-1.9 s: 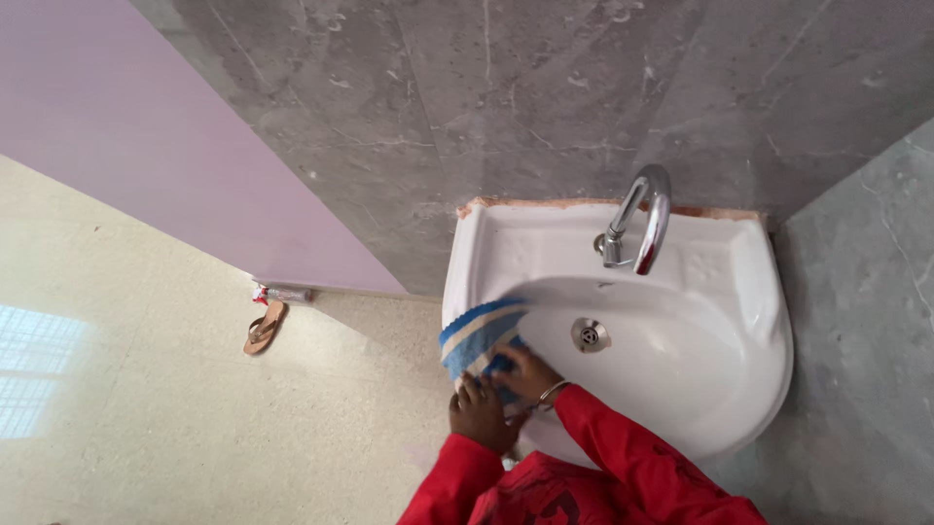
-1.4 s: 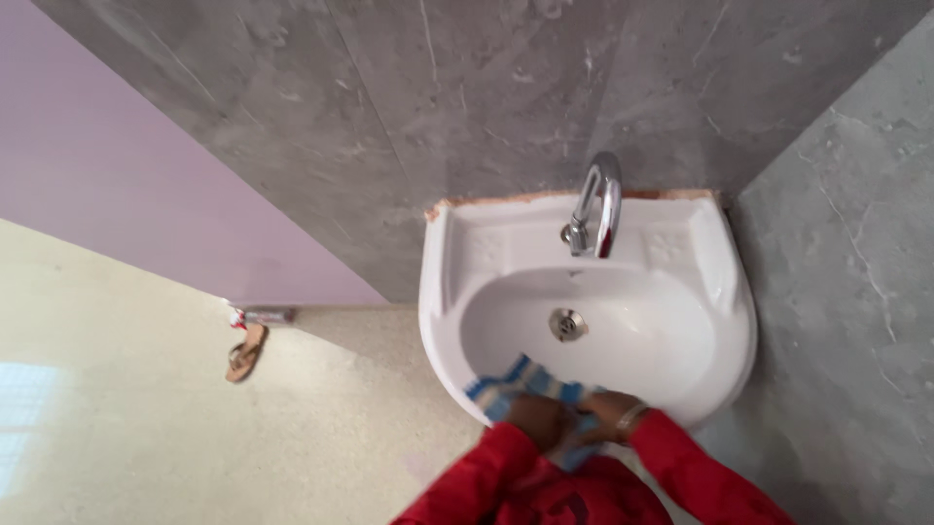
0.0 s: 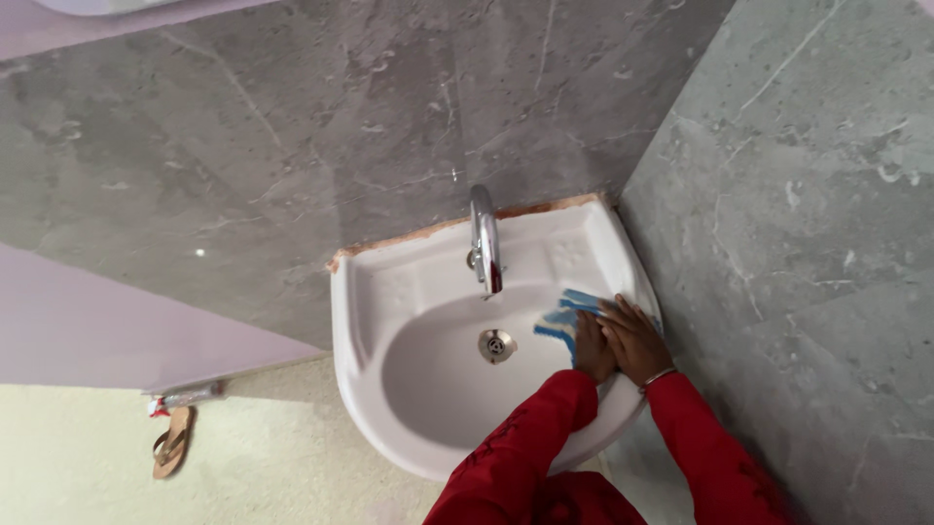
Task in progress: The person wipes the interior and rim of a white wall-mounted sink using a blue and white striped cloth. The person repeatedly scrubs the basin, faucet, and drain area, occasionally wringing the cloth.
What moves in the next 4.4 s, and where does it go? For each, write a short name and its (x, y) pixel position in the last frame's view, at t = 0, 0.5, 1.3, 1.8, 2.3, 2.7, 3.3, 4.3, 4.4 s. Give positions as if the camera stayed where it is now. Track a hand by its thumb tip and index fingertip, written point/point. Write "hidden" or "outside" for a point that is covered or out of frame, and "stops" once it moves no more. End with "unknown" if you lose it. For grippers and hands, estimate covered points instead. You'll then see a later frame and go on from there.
blue and white striped cloth: (575, 318) (578, 260) (515, 278) (498, 286) (431, 287) (417, 294) (405, 310) (390, 339) (391, 350)
left hand: (621, 325)/(597, 299) (599, 284)/(585, 254) (521, 305)/(503, 277) (504, 307)/(485, 285) (435, 287)/(418, 281) (427, 304)/(393, 289) (370, 296)/(344, 280) (427, 391)/(354, 366) (437, 405)/(361, 382)
right hand: (608, 329)/(599, 318) (584, 312)/(596, 280) (512, 346)/(515, 306) (501, 368)/(499, 333) (468, 337)/(446, 305) (451, 335)/(439, 294) (444, 324)/(433, 294) (404, 353)/(401, 321) (391, 367)/(392, 326)

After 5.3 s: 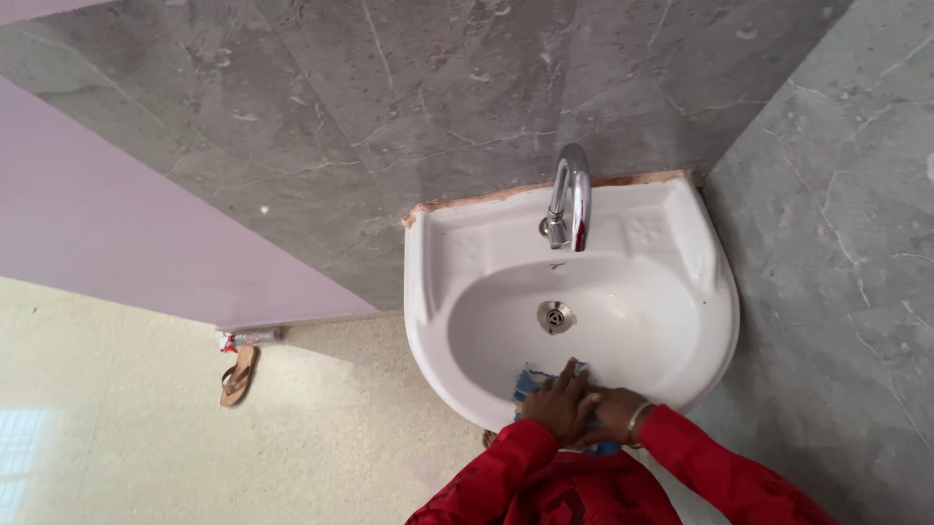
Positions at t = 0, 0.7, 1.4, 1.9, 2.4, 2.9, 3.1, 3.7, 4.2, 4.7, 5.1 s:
blue and white striped cloth: (562, 398) (643, 385) (678, 309) (656, 246) (653, 243) (610, 253) (600, 256) (525, 256) (510, 250) stops
left hand: (599, 397)/(584, 369) (625, 429)/(613, 410) (625, 402)/(615, 375) (624, 394)/(609, 367) (614, 385)/(599, 358) (607, 377)/(590, 358) (585, 365)/(568, 353) (524, 334)/(504, 320) (490, 282)/(488, 255) (490, 264)/(474, 260) (485, 265)/(472, 257)
right hand: (582, 448)/(585, 410) (621, 395)/(611, 367) (675, 308)/(683, 271) (638, 225)/(656, 203) (623, 242)/(636, 216) (565, 265)/(571, 244) (554, 268)/(567, 243) (497, 266)/(488, 242) (502, 254)/(493, 231) (508, 272)/(490, 244) (498, 276)/(489, 243)

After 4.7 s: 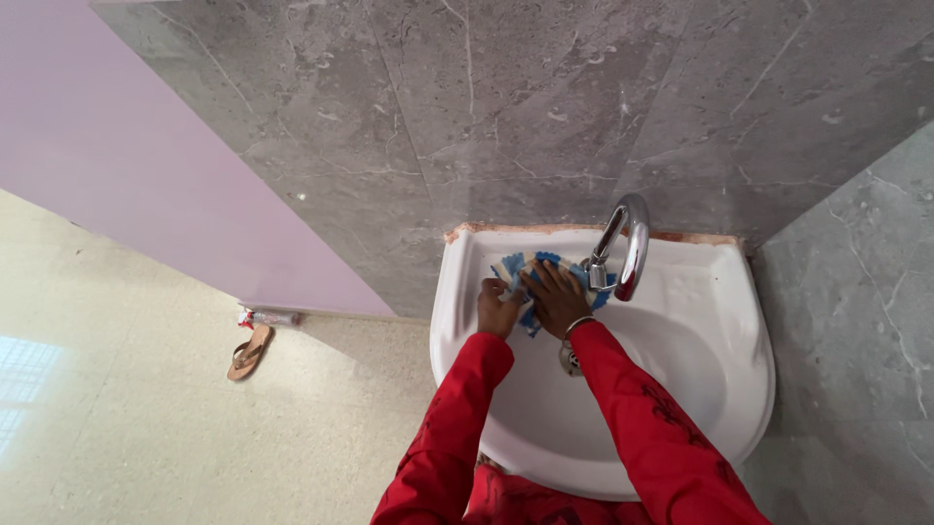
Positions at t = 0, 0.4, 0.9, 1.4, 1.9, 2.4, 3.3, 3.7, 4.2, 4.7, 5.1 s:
blue and white striped cloth: (541, 284) (545, 282) (523, 287) (530, 281) (516, 283) (480, 310) (520, 430) (606, 463) (622, 452) (679, 432) (706, 376)
left hand: (521, 294)/(505, 286) (515, 293)/(503, 283) (472, 272)/(475, 252) (529, 297)/(517, 267) (501, 285)/(491, 249) (491, 361)/(465, 324) (565, 424)/(561, 426) (619, 459)/(594, 467) (624, 472)/(614, 461) (615, 437)/(605, 423) (623, 437)/(613, 423)
right hand: (536, 305)/(524, 273) (526, 307)/(523, 273) (520, 313)/(518, 268) (528, 314)/(527, 268) (512, 314)/(512, 269) (469, 326)/(476, 296) (539, 472)/(539, 461) (620, 473)/(624, 467) (621, 468)/(607, 441) (670, 442)/(690, 420) (693, 397)/(718, 358)

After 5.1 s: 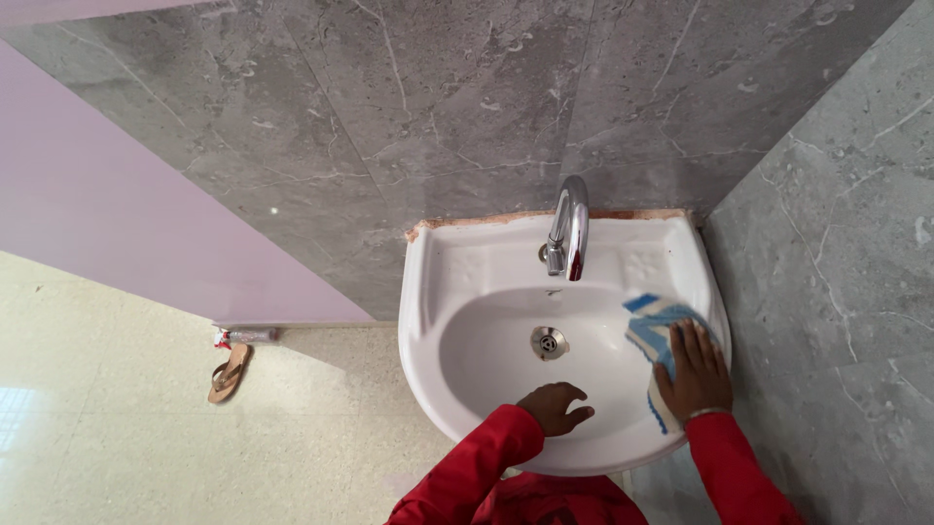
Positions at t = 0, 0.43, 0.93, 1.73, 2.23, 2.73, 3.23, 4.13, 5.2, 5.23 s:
blue and white striped cloth: (665, 343) (643, 282) (623, 273) (579, 279) (564, 284) (531, 284) (528, 276) (501, 300) (471, 265) (468, 267)
left hand: (590, 411)/(582, 399) (586, 402)/(579, 387) (590, 399)/(584, 376) (574, 398)/(568, 378) (565, 395)/(559, 377) (505, 361)/(504, 336) (498, 297)/(489, 287) (466, 309)/(458, 286) (487, 286)/(463, 248) (482, 283)/(458, 246)
right hand: (656, 365)/(675, 324) (628, 299)/(642, 262) (608, 292)/(622, 252) (541, 302)/(569, 263) (540, 312)/(560, 270) (513, 315)/(513, 274) (515, 310)/(500, 269) (523, 293)/(520, 278) (507, 309)/(496, 282) (507, 309)/(496, 283)

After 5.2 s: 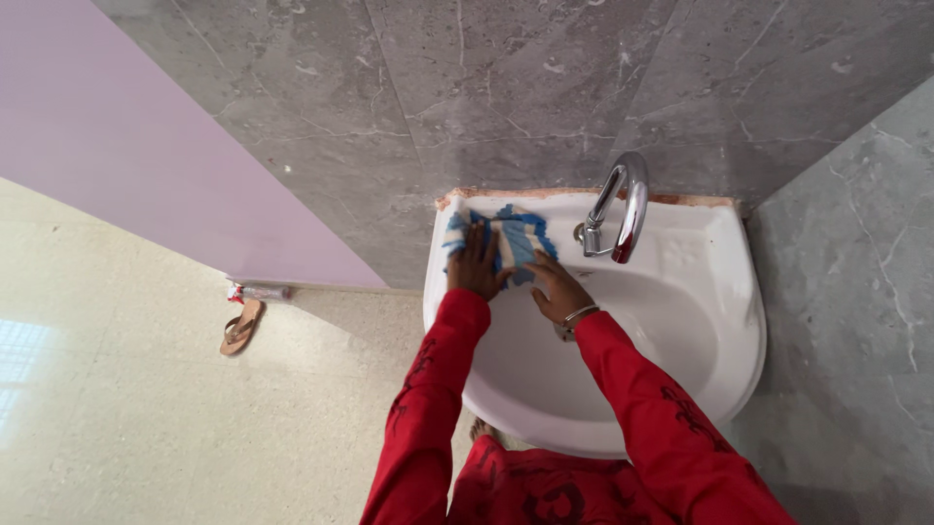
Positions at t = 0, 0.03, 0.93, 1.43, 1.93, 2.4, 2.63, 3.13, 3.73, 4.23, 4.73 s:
blue and white striped cloth: (501, 244) (497, 245) (463, 329) (551, 420) (722, 335) (710, 290) (703, 253) (704, 251) (650, 253) (623, 265) (556, 251)
left hand: (515, 267)/(493, 225) (511, 264)/(488, 223) (517, 403)/(488, 377) (538, 417)/(518, 394) (549, 405)/(522, 388) (558, 401)/(531, 381) (561, 399)/(534, 379) (570, 398)/(544, 378) (579, 401)/(557, 378) (552, 373)/(526, 331) (537, 306)/(547, 256)
right hand: (534, 292)/(525, 263) (533, 292)/(524, 264) (458, 367)/(454, 323) (568, 454)/(551, 411) (712, 364)/(742, 332) (705, 311)/(728, 276) (700, 256)/(717, 222) (684, 256)/(696, 233) (615, 267)/(614, 244) (556, 289)/(579, 253) (542, 284)/(532, 252)

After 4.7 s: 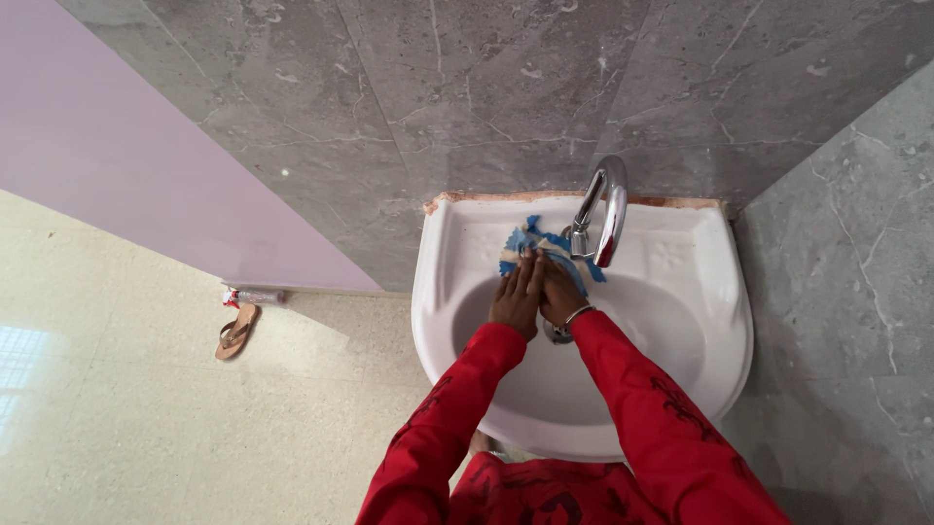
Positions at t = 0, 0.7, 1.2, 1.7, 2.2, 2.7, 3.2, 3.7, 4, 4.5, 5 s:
blue and white striped cloth: (546, 254) (511, 251) (482, 280) (480, 360) (598, 420) (683, 335) (654, 258) (613, 260) (680, 272) (688, 335) (604, 403)
left hand: (528, 308)/(537, 258) (505, 273)/(473, 229) (504, 345)/(463, 337) (478, 375)/(479, 372) (573, 439)/(562, 437) (571, 406)/(556, 402) (573, 394)/(557, 389) (576, 386)/(561, 379) (573, 386)/(557, 379) (595, 400)/(588, 386) (593, 439)/(588, 419)
right hand: (533, 286)/(522, 254) (519, 284)/(503, 259) (486, 298)/(476, 289) (487, 381)/(482, 374) (611, 432)/(617, 427) (683, 367)/(708, 325) (639, 260)/(664, 237) (601, 266)/(613, 241) (676, 284)/(689, 258) (674, 375)/(675, 350) (599, 424)/(599, 401)

